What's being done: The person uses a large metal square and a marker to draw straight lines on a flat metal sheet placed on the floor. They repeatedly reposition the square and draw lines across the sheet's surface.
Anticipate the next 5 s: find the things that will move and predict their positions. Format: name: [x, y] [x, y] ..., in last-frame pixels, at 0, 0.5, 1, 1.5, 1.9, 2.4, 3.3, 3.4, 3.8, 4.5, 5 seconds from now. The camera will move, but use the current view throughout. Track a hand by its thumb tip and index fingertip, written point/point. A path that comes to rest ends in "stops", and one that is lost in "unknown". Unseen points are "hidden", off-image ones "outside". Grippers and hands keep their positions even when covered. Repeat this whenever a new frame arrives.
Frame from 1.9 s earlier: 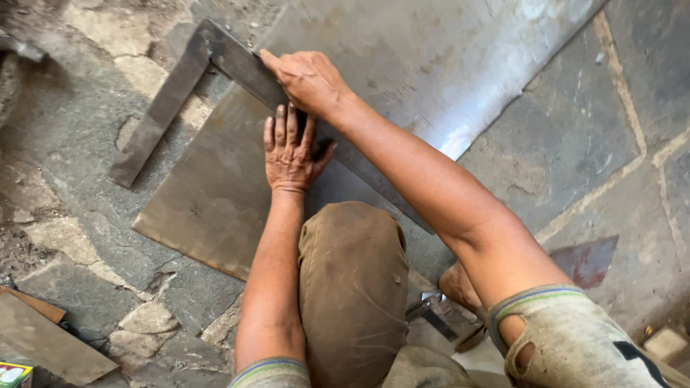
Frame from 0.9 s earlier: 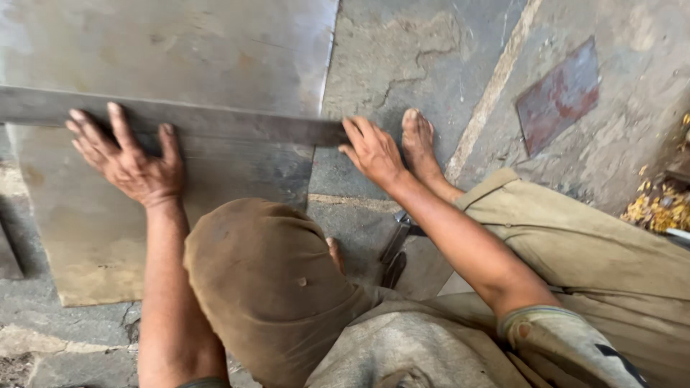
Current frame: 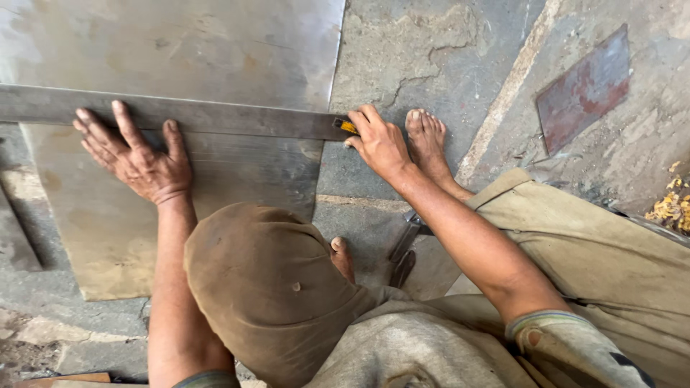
large L-shaped steel square: [146, 113] [154, 107] [163, 101] [166, 98] [168, 92] [169, 89] [152, 88] [155, 93] [150, 92] [168, 73] [154, 36]
yellow and black utility knife: [348, 126] [352, 124] [357, 122] [358, 119] [363, 115] [286, 55] [132, 67] [205, 83] [352, 115] [359, 113] [361, 88]
left hand: [167, 122]/[113, 100] [183, 117]/[128, 98] [185, 113]/[135, 88] [187, 109]/[137, 84] [189, 106]/[139, 80] [198, 102]/[147, 74] [198, 105]/[147, 77] [196, 105]/[146, 79] [188, 111]/[132, 87] [161, 122]/[94, 106] [140, 43]/[93, 23]
right hand: [347, 144]/[351, 114] [351, 138]/[356, 113] [357, 136]/[362, 111] [358, 133]/[363, 109] [363, 129]/[369, 106] [286, 68]/[291, 52] [172, 74]/[123, 58] [203, 82]/[158, 69] [349, 132]/[354, 94] [349, 126]/[361, 84] [358, 99]/[358, 59]

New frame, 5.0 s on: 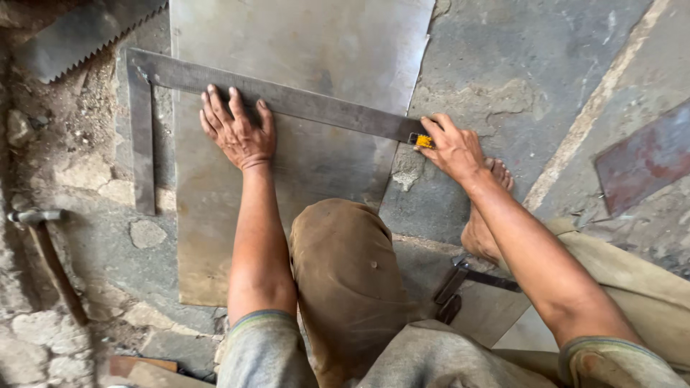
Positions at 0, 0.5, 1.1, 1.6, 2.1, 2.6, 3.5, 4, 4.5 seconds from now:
large L-shaped steel square: [270, 97] [266, 108] [274, 114] [272, 109] [264, 104] [260, 104] [271, 108] [276, 105] [277, 104]
yellow and black utility knife: [424, 141] [411, 162] [400, 162] [402, 148] [405, 143] [406, 143] [421, 142] [425, 141] [429, 140]
left hand: [259, 102]/[231, 88] [243, 109]/[226, 103] [219, 108]/[192, 88] [216, 112]/[185, 91] [235, 110]/[206, 87] [245, 111]/[212, 88] [262, 112]/[233, 93] [267, 108]/[236, 89] [270, 108]/[241, 91]
right hand: [420, 151]/[424, 118] [410, 177]/[420, 136] [398, 172]/[411, 132] [400, 158]/[410, 121] [406, 154]/[415, 122] [408, 154]/[416, 125] [424, 157]/[425, 126] [424, 153]/[427, 124] [427, 152]/[430, 124]

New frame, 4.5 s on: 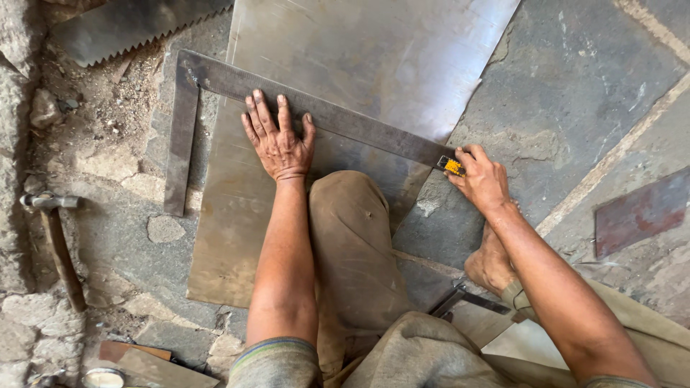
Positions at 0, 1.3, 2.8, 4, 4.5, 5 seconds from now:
large L-shaped steel square: [313, 111] [312, 107] [311, 102] [310, 98] [305, 92] [309, 95]
yellow and black utility knife: [453, 166] [271, 62] [449, 156] [457, 155] [287, 51] hidden
left hand: [305, 115]/[281, 95] [331, 116]/[292, 89] [286, 108]/[245, 75] [310, 104]/[268, 72] [324, 107]/[283, 75] [325, 108]/[284, 77]
right hand: [448, 177]/[457, 152] [281, 74]/[263, 50] [444, 167]/[459, 143] [451, 168]/[466, 142] [297, 64]/[289, 41] [355, 89]/[323, 73]

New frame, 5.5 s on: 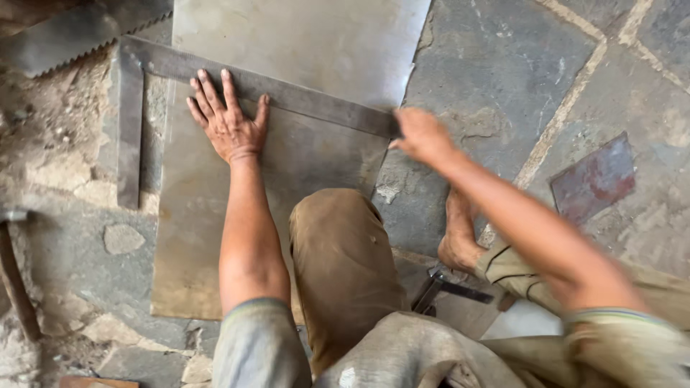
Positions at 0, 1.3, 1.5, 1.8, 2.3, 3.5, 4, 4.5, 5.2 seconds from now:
large L-shaped steel square: [253, 87] [265, 120] [264, 146] [244, 164] [240, 164] [257, 168] [249, 165] [239, 157] [238, 159]
yellow and black utility knife: hidden hidden hidden [374, 191] hidden [377, 207] [377, 204] [386, 200] [389, 201]
large flat metal sheet: [280, 124] [260, 171] [262, 190] stops
left hand: [263, 94]/[221, 69] [247, 349]/[244, 367] [218, 315]/[190, 333] [221, 159]/[190, 144] [212, 157]/[184, 137] [203, 171]/[174, 151] [205, 165]/[172, 143] [228, 157]/[194, 139] [223, 156]/[197, 141]
right hand: [391, 147]/[401, 113] [388, 182]/[386, 147] [385, 197]/[381, 166] [372, 207]/[371, 177] [378, 211]/[381, 187] [378, 213]/[382, 184] [380, 212]/[383, 185] [385, 208]/[386, 180] [387, 208]/[389, 181]

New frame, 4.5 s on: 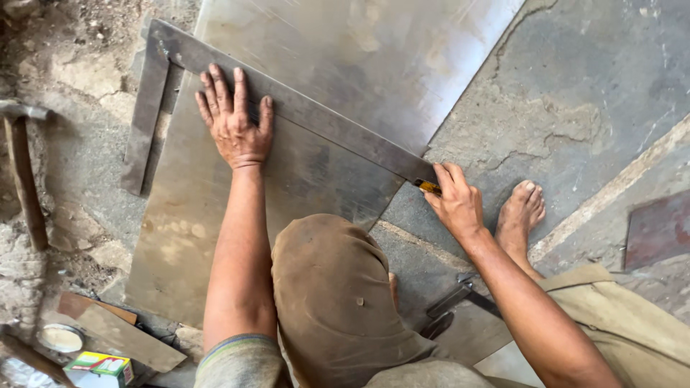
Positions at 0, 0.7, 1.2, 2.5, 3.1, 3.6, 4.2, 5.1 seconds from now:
large L-shaped steel square: [280, 100] [278, 102] [275, 102] [298, 118] [298, 105] [301, 99] [301, 103] [309, 119]
yellow and black utility knife: [429, 186] [433, 188] [429, 188] [418, 183] [427, 148] [228, 39] [324, 104] [430, 176]
right hand: [426, 195]/[437, 164] [428, 196]/[439, 165] [425, 197]/[437, 166] [416, 192]/[429, 165] [419, 155]/[422, 138] [239, 53]/[213, 27] [494, 178]/[463, 157] [424, 191]/[439, 165]

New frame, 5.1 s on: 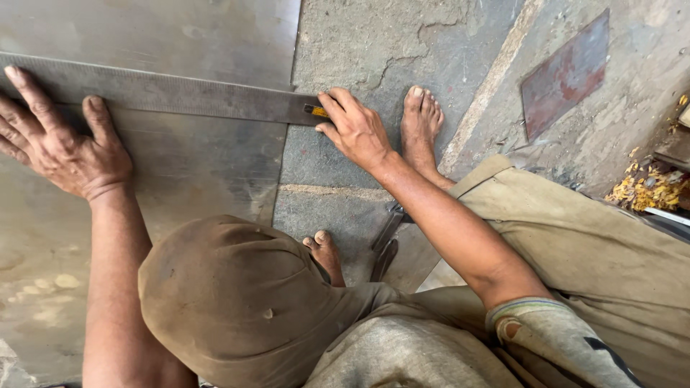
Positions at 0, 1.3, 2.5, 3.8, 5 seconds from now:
large L-shaped steel square: [129, 89] [103, 67] [115, 63] [106, 79] [101, 61]
yellow and black utility knife: [319, 111] [333, 105] hidden [322, 105] [340, 97]
left hand: [96, 98]/[8, 73] [124, 84]/[47, 54] [150, 78]/[75, 45] [86, 96]/outside [129, 78]/[48, 44]
right hand: [319, 131]/[322, 95] [329, 121]/[335, 86] [98, 39]/[24, 14] [321, 125]/[327, 89] [333, 112]/[342, 82]

